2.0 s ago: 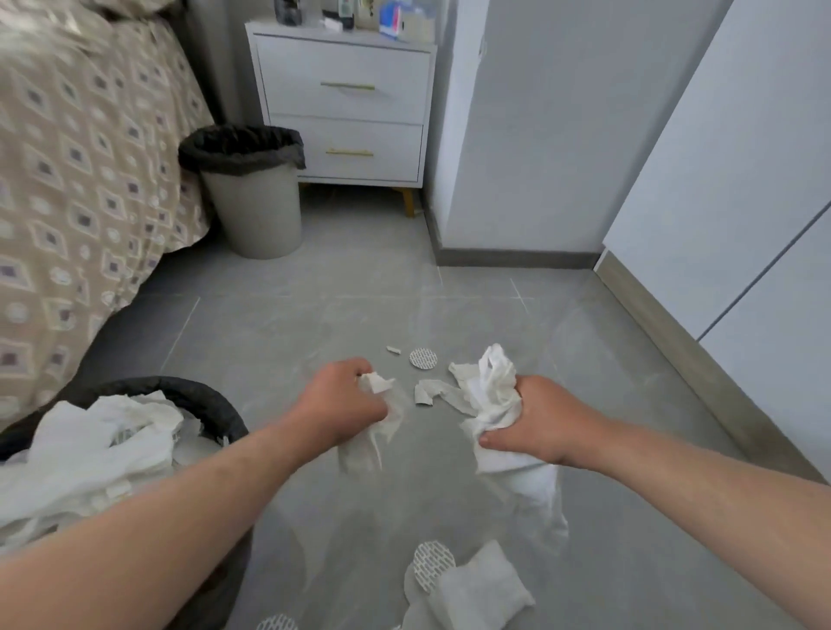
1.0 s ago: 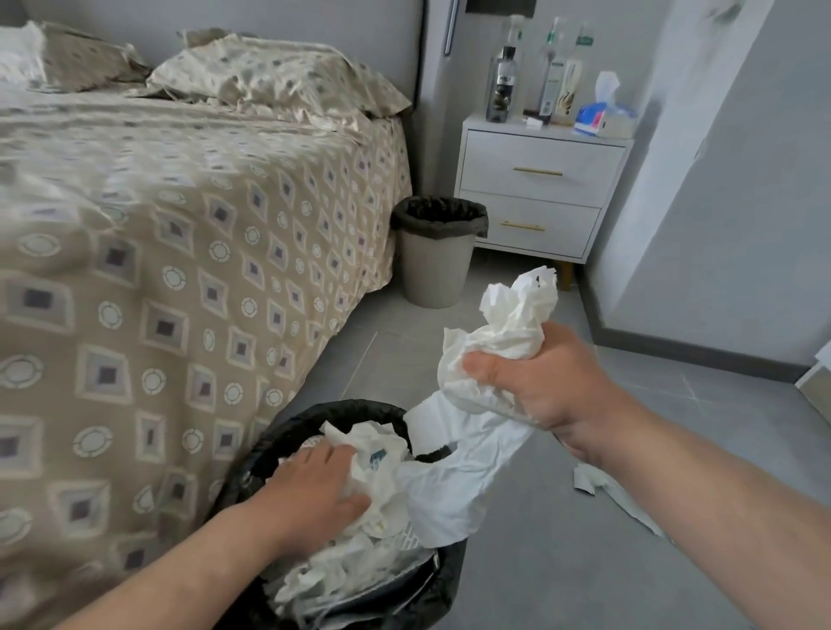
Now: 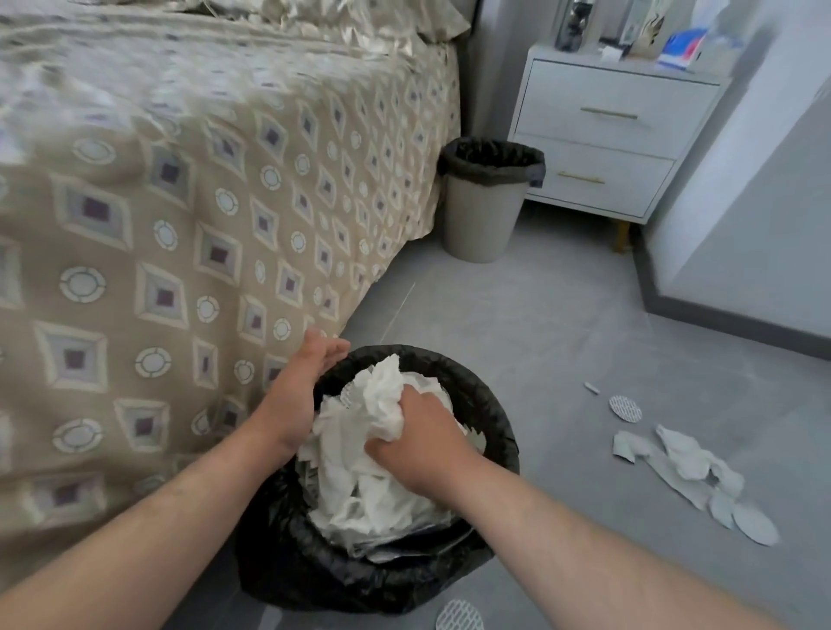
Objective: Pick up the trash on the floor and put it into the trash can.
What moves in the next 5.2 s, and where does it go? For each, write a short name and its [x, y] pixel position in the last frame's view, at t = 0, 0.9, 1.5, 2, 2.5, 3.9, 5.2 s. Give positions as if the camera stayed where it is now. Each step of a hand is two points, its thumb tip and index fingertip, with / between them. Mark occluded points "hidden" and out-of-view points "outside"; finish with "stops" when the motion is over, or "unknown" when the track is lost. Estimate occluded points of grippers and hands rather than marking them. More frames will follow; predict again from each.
large wad of white tissues: [364, 435] [412, 415] [412, 415] hidden hidden hidden hidden
white paper strip: [660, 465] [660, 465] [660, 465] [660, 465] [660, 465] [654, 483] [692, 457]
crumpled white tissue scrap: [691, 456] [691, 456] [691, 456] [691, 456] [691, 456] [693, 478] [794, 605]
round printed seal: [625, 408] [625, 408] [625, 408] [625, 408] [625, 408] hidden [612, 501]
left hand: [308, 323]/[357, 340] [345, 352]/[353, 332] [569, 258]/[550, 285] [670, 421]/[638, 385] [674, 464]/[646, 419] [631, 459]/[620, 461] [651, 442]/[645, 454]
right hand: [367, 438]/[387, 406] [568, 413]/[575, 379] [660, 377]/[669, 361] [740, 468]/[740, 452] [786, 527]/[806, 499] [709, 510]/[691, 487] [759, 608]/[800, 609]

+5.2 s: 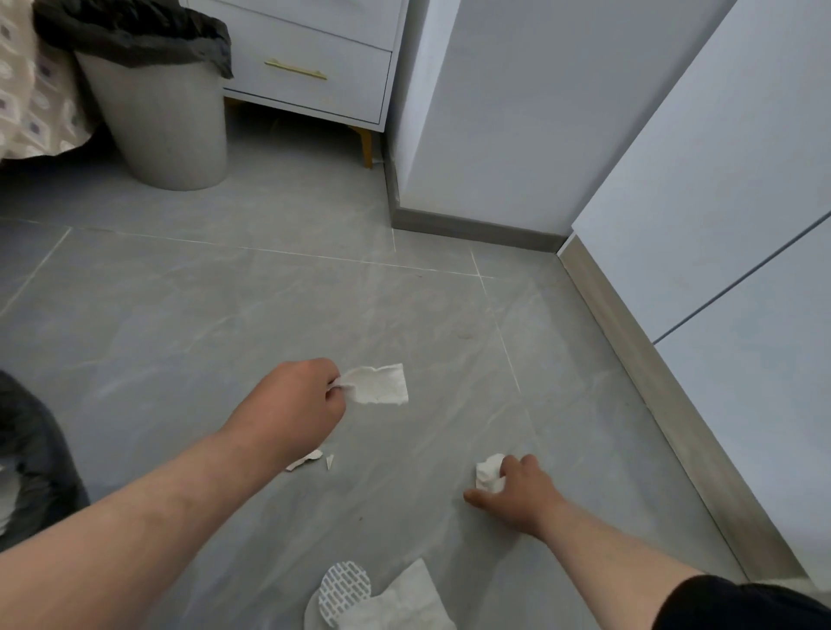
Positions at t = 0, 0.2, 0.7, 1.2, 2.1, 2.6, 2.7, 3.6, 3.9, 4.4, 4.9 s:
white paper strip: [373, 384] [342, 405] [338, 455] [346, 452] [345, 295] outside outside hidden hidden hidden hidden
crumpled white tissue scrap: [491, 474] [477, 471] [463, 475] [419, 540] [371, 472] [131, 308] [66, 299] outside outside stops
flat white tissue sheet: [405, 603] [405, 603] [405, 603] [405, 603] [322, 542] outside outside outside outside outside outside
round printed seal: [304, 460] [318, 454] [314, 482] [311, 508] [304, 363] outside outside hidden hidden hidden hidden
left hand: [329, 381]/[325, 397] [303, 414]/[298, 426] [311, 456]/[308, 435] [325, 475]/[325, 463] [308, 322]/[305, 322] outside outside outside outside outside outside/[281, 575]
right hand: [463, 492]/[498, 473] [463, 494]/[483, 470] [468, 486]/[472, 475] [429, 549]/[439, 555] [378, 512]/[389, 506] [27, 398]/[45, 376] outside outside outside outside [315, 437]/[322, 397]

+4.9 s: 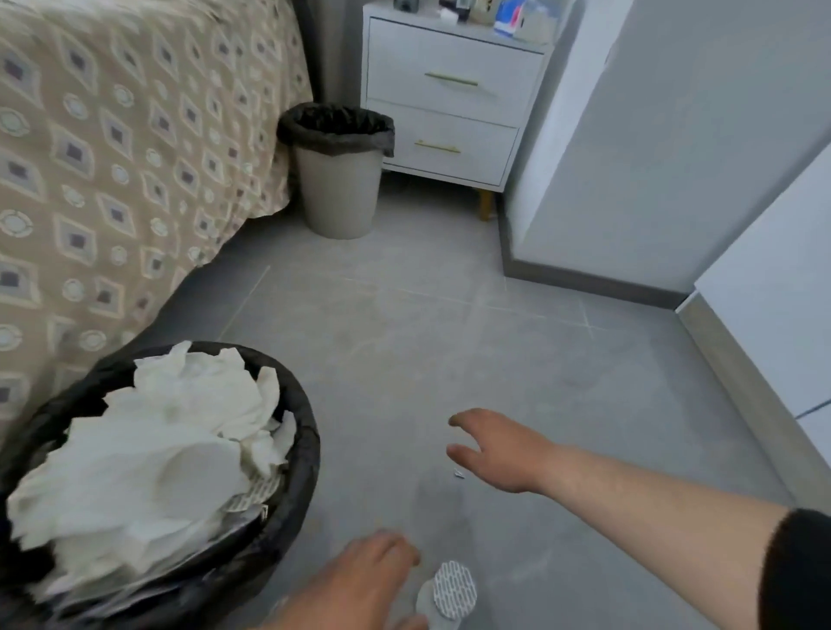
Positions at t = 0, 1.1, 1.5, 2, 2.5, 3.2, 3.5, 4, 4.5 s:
round printed seal: [453, 588] [453, 588] [436, 580] hidden hidden hidden hidden hidden hidden
round printed seal: hidden outside hidden hidden hidden hidden hidden [427, 486] [135, 282]
round white seal: outside outside outside outside outside [467, 622] [476, 580] [491, 511] [329, 360]
crumpled printed paper ball: outside outside outside outside outside [402, 597] [408, 565] [419, 508] [188, 333]
twisted white tissue: hidden outside outside outside outside outside outside [473, 511] [265, 345]
left hand: [447, 601]/[435, 538] outside/[328, 614] outside outside outside outside outside [440, 490]/[431, 470] [214, 308]/[196, 274]
right hand: [449, 444]/[451, 414] [471, 555]/[464, 568] outside/[419, 582] outside/[446, 621] outside outside outside [485, 508]/[499, 515] [312, 360]/[319, 359]

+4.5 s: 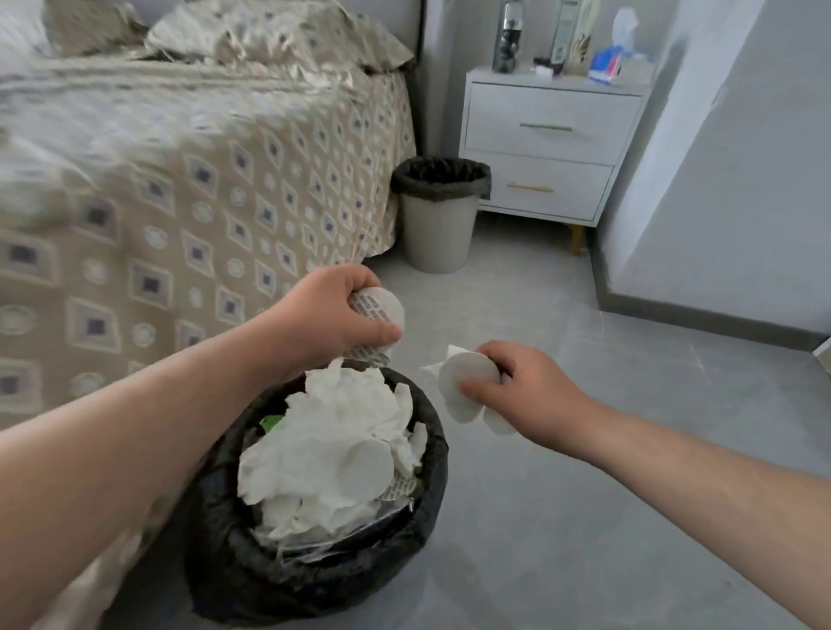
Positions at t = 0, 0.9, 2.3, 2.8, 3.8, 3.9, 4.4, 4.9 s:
round white seal: [469, 382] [433, 396] [407, 433] hidden hidden hidden hidden hidden
twisted white tissue: [448, 364] [399, 381] hidden hidden hidden hidden hidden hidden
small crumpled white tissue: outside outside outside outside hidden hidden hidden [431, 344]
round printed seal: outside outside outside outside outside outside outside [476, 455]
left hand: [403, 335]/[390, 309] [325, 395]/[312, 405] [307, 352]/[297, 379] [481, 435]/[465, 444] outside outside [564, 528]/[592, 550] [436, 345]/[442, 350]
right hand: [463, 380]/[466, 380] [431, 394]/[428, 396] [411, 404]/[390, 402] [497, 473]/[511, 488] outside outside outside [468, 457]/[481, 456]

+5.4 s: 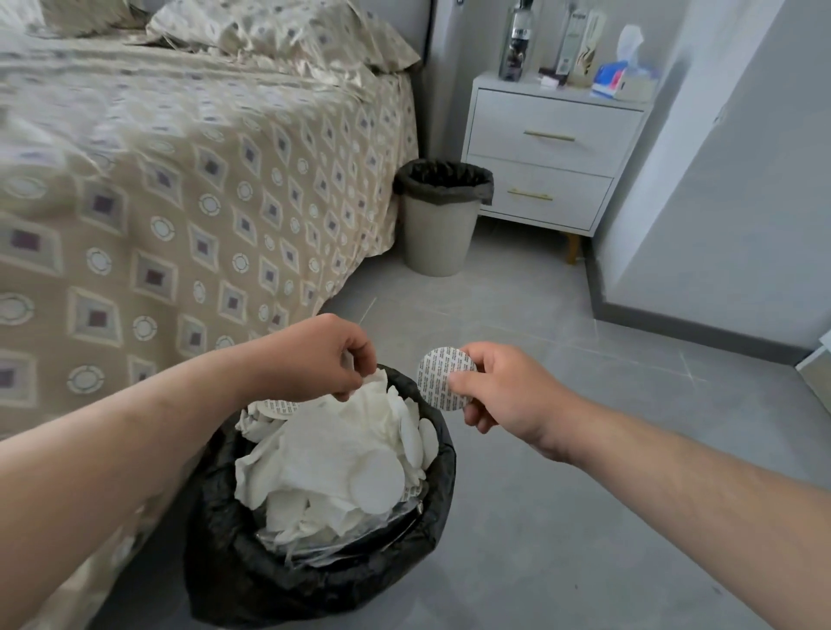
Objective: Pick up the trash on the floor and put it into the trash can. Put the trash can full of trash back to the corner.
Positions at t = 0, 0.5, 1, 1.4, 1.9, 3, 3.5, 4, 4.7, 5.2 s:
full trash can with black liner: [325, 491] [325, 491] [325, 491] [325, 491] [325, 491] [432, 363] outside hidden hidden hidden
small crumpled white tissue: [367, 377] [319, 384] hidden hidden hidden hidden hidden hidden hidden hidden
round printed seal: [445, 378] [389, 393] [369, 421] [356, 428] [376, 431] hidden hidden hidden hidden hidden
left hand: [356, 376]/[372, 377] [317, 394]/[337, 396] [294, 385]/[316, 395] [315, 440]/[322, 445] [292, 400]/[272, 424] [356, 295]/[367, 317] outside unknown
right hand: [450, 379]/[448, 386] [391, 387]/[389, 386] [390, 399]/[368, 395] [373, 422]/[353, 420] [417, 378]/[410, 365] [508, 329]/[507, 350] outside unknown

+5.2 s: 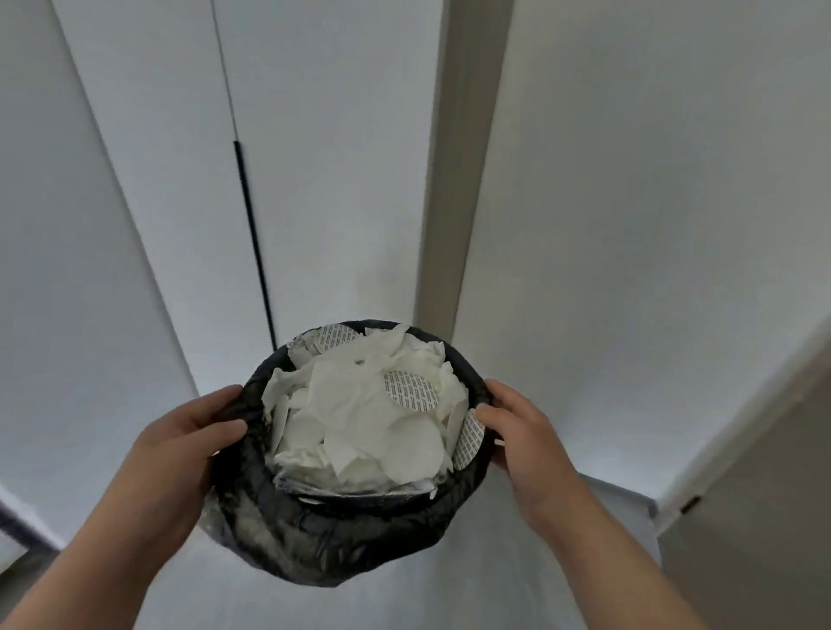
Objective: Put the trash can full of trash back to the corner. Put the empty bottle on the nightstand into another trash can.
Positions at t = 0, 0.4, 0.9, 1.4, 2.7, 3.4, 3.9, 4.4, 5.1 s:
full trash can with black liner: [357, 448] [638, 451] [659, 398] [576, 333] [484, 440] [469, 443] [470, 440] [473, 432] [473, 432]
left hand: [243, 429]/[255, 389] [535, 410]/[563, 383] [580, 361]/[589, 340] [525, 320]/[532, 304] [459, 431]/[463, 429] [448, 434]/[447, 435] [449, 430]/[449, 432] [484, 369]/[483, 369] [529, 288]/[524, 287]
right hand: [472, 412]/[451, 398] [786, 443]/[769, 426] [774, 406]/[754, 381] [641, 338]/[635, 319] [513, 439]/[511, 440] [493, 442]/[490, 445] [496, 439]/[496, 443] [516, 377]/[517, 375] [569, 283]/[555, 282]

